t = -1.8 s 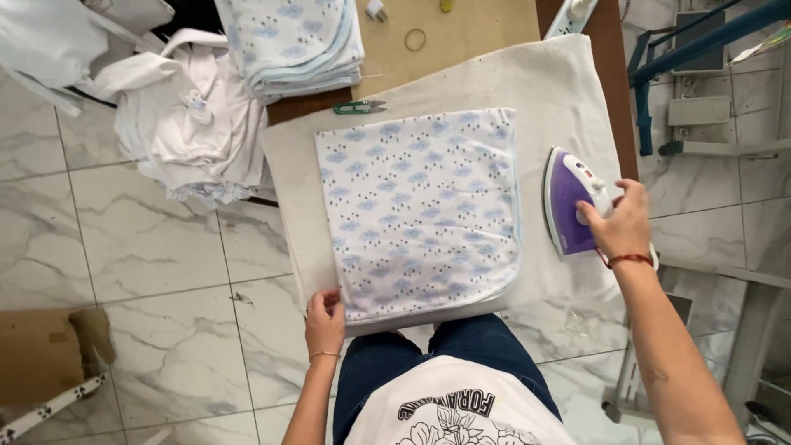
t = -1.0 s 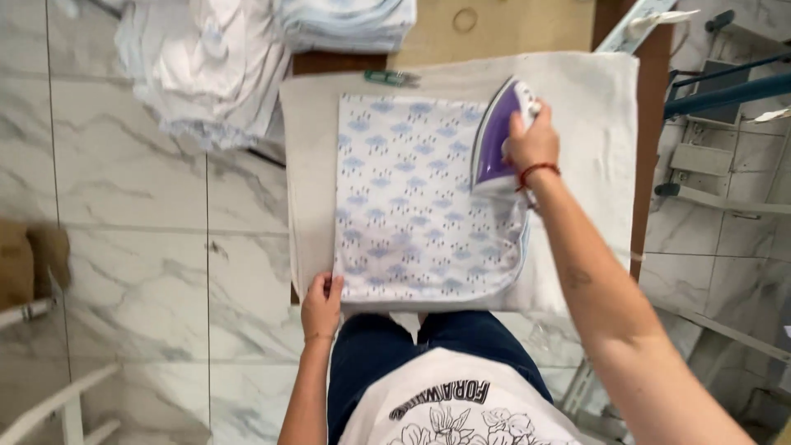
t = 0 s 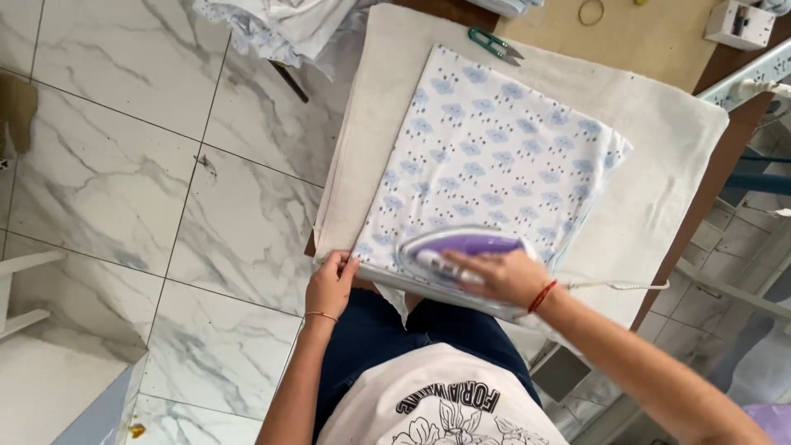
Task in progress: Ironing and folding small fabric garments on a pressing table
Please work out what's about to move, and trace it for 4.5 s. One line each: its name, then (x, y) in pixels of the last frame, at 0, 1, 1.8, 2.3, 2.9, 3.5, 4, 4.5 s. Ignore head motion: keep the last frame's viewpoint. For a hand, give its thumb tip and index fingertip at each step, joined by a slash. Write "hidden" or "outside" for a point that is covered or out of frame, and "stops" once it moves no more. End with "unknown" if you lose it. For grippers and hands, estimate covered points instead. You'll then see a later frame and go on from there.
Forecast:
purple and white iron: (467, 256) (432, 166) (601, 160) (590, 197) (661, 277) (680, 304) (680, 304) (651, 290)
cloud-print baby blanket: (492, 173) (492, 173) (492, 173) (492, 173) (513, 200) (702, 246) (512, 216) (502, 219)
left hand: (358, 259)/(354, 262) (354, 260)/(355, 265) (360, 259)/(356, 269) (371, 239)/(361, 232) (515, 115)/(495, 101) (694, 229)/(711, 200) (375, 293)/(388, 295) (411, 293)/(415, 288)
right hand: (457, 273)/(443, 251) (425, 178)/(428, 141) (621, 145)/(635, 142) (608, 180)/(618, 177) (666, 263)/(683, 256) outside (578, 340)/(577, 329) (651, 272)/(665, 263)

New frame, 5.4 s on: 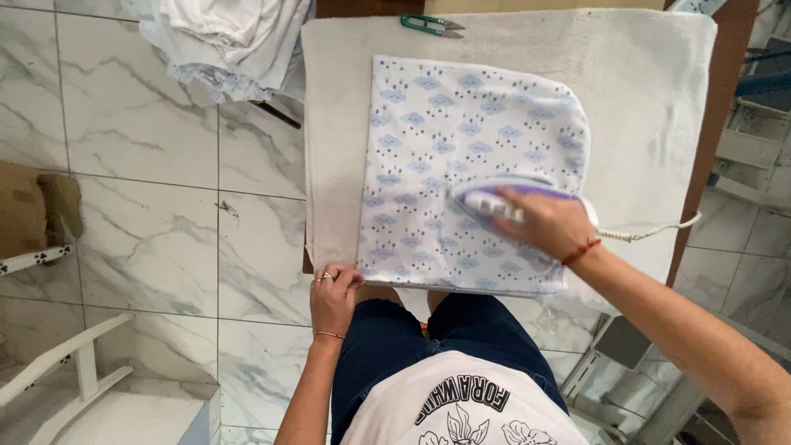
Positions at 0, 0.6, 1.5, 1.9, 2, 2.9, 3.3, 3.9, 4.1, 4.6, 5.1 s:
purple and white iron: (513, 204) (440, 205) (452, 101) (568, 225) (574, 250) (648, 232) stops
cloud-print baby blanket: (470, 171) (470, 171) (470, 171) (470, 171) (470, 171) (476, 182) (490, 181) (489, 238) (487, 244) (483, 246) (466, 244)
left hand: (365, 280)/(359, 280) (323, 280)/(322, 279) (325, 284)/(328, 281) (356, 220)/(354, 216) (368, 188)/(358, 179) (392, 97)/(370, 79) (425, 71)/(405, 72) (378, 275)/(386, 273) (369, 277)/(381, 280) (387, 266)/(359, 260) (375, 264)/(357, 261)
right hand: (490, 216)/(489, 183) (405, 222)/(400, 193) (437, 94)/(459, 77) (577, 209)/(597, 205) (586, 230)/(605, 224) (643, 101)/(646, 99) (577, 126)/(601, 112) (593, 254)/(572, 246) (586, 259)/(571, 265) (448, 250)/(454, 214) (393, 292)/(385, 252)

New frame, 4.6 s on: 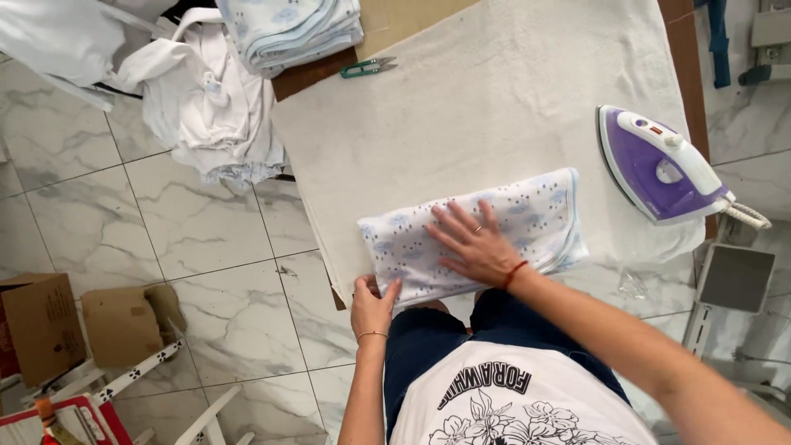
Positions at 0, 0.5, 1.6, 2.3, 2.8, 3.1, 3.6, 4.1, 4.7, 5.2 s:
cloud-print baby blanket: (475, 237) (469, 240) (491, 235) (535, 229) (537, 227) (524, 230) outside outside stops
white baby pants: hidden hidden hidden hidden hidden hidden hidden (142, 97) (163, 102) (143, 65)
left hand: (400, 282)/(377, 284) (391, 283)/(377, 286) (444, 281)/(430, 275) (509, 190)/(502, 186) (499, 195)/(488, 175) (497, 225)/(482, 229) outside (218, 131)/(215, 117) (213, 128)/(209, 125) (160, 98)/(173, 96)
right hand: (438, 252)/(429, 219) (403, 304)/(384, 271) (437, 261)/(429, 228) (564, 201)/(566, 203) (557, 207)/(584, 215) (531, 213)/(538, 217) outside (345, 60)/(355, 50) (312, 131)/(316, 104) (310, 129)/(314, 103)

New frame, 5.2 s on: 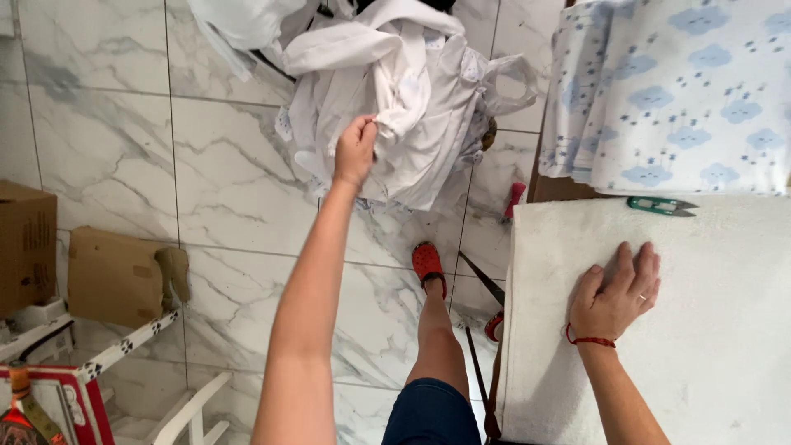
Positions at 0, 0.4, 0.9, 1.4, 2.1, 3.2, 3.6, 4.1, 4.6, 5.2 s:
white baby pants: (395, 99) (490, 274) (534, 336) (516, 324) (605, 258) (616, 205) stops
white baby pants: hidden (378, 157) (378, 157) (378, 157) (378, 150) (565, 284) (604, 270) stops
white baby pants: hidden hidden hidden hidden hidden (369, 148) (373, 147) (444, 165) (544, 281) (541, 298)
left hand: (372, 128)/(379, 124) (466, 248)/(466, 222) (517, 361)/(511, 329) (495, 354)/(500, 323) (410, 217)/(392, 199) (377, 205)/(375, 207) (368, 180)/(366, 187) (443, 251)/(437, 222) (516, 310)/(526, 283) (491, 347)/(495, 308)
right hand: (599, 271)/(624, 247) (481, 309)/(505, 260) (567, 341)/(546, 318) (565, 334)/(536, 308) (727, 316)/(768, 295) (598, 316)/(600, 301) (667, 314)/(730, 285) (517, 306)/(517, 259) (551, 286)/(521, 281) (570, 307)/(544, 289)

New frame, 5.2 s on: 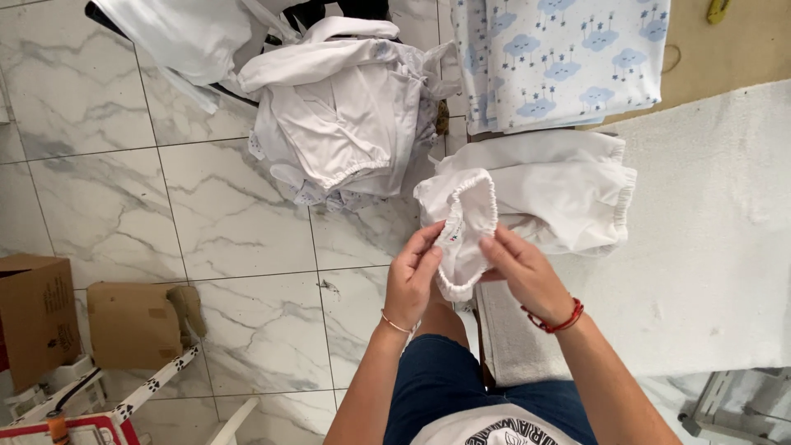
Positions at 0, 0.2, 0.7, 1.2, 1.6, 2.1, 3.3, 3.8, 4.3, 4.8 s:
purple and white iron: hidden hidden outside outside outside outside (711, 349) (669, 349) outside (700, 358)
white baby pants: (460, 229) (436, 227) (771, 378) (731, 334) (680, 315) (676, 316) (640, 313) (637, 298) (639, 305) (636, 299)
left hand: (437, 284)/(436, 252) (453, 353)/(436, 309) outside/(749, 348) (623, 344)/(589, 314) (598, 338)/(569, 332) (607, 329)/(581, 323) (591, 345)/(565, 334) (571, 331)/(561, 327) stops
right hand: (495, 237)/(476, 229) (514, 243)/(498, 230) (704, 351)/(697, 327) outside (782, 366)/(781, 364) outside (707, 381)/(703, 357) (653, 376)/(659, 350) outside (674, 380)/(675, 353)

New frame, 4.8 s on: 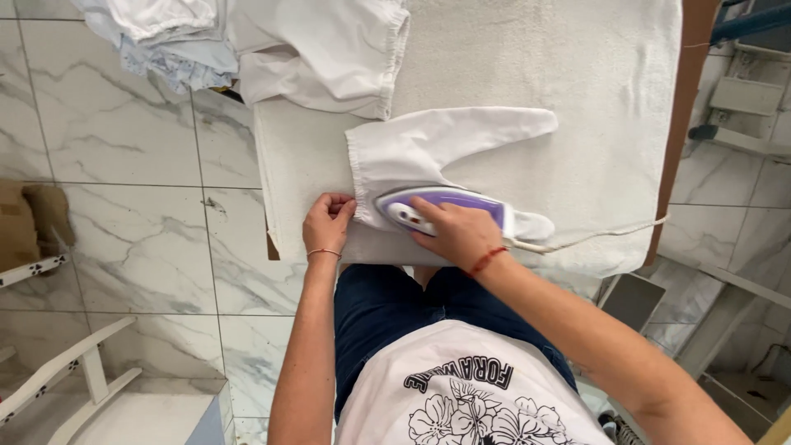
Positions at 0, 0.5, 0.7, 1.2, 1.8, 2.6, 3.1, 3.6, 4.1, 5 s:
purple and white iron: (440, 213) (540, 213) (592, 204) (637, 210) (607, 197) (444, 191) (444, 214) (419, 206) (369, 201) (335, 235)
white baby pants: (408, 163) (410, 173) (417, 171) (447, 284) (428, 201) (399, 206) (393, 198) (382, 210) (379, 226) (388, 247)
left hand: (354, 203)/(348, 200) (350, 171)/(348, 178) (368, 146)/(355, 152) (418, 280)/(412, 282) (399, 136)/(389, 130) (383, 136)/(382, 130) (374, 138)/(371, 124) (344, 226)/(344, 234) (341, 233)/(343, 240) (379, 287)/(381, 289)
right hand: (414, 235)/(412, 203) (523, 226)/(526, 190) (583, 205)/(596, 172) (515, 243)/(518, 239) (601, 199)/(635, 174) (444, 202)/(448, 162) (448, 214)/(454, 178) (441, 219)/(423, 190) (394, 213)/(373, 188) (359, 254)/(332, 231)

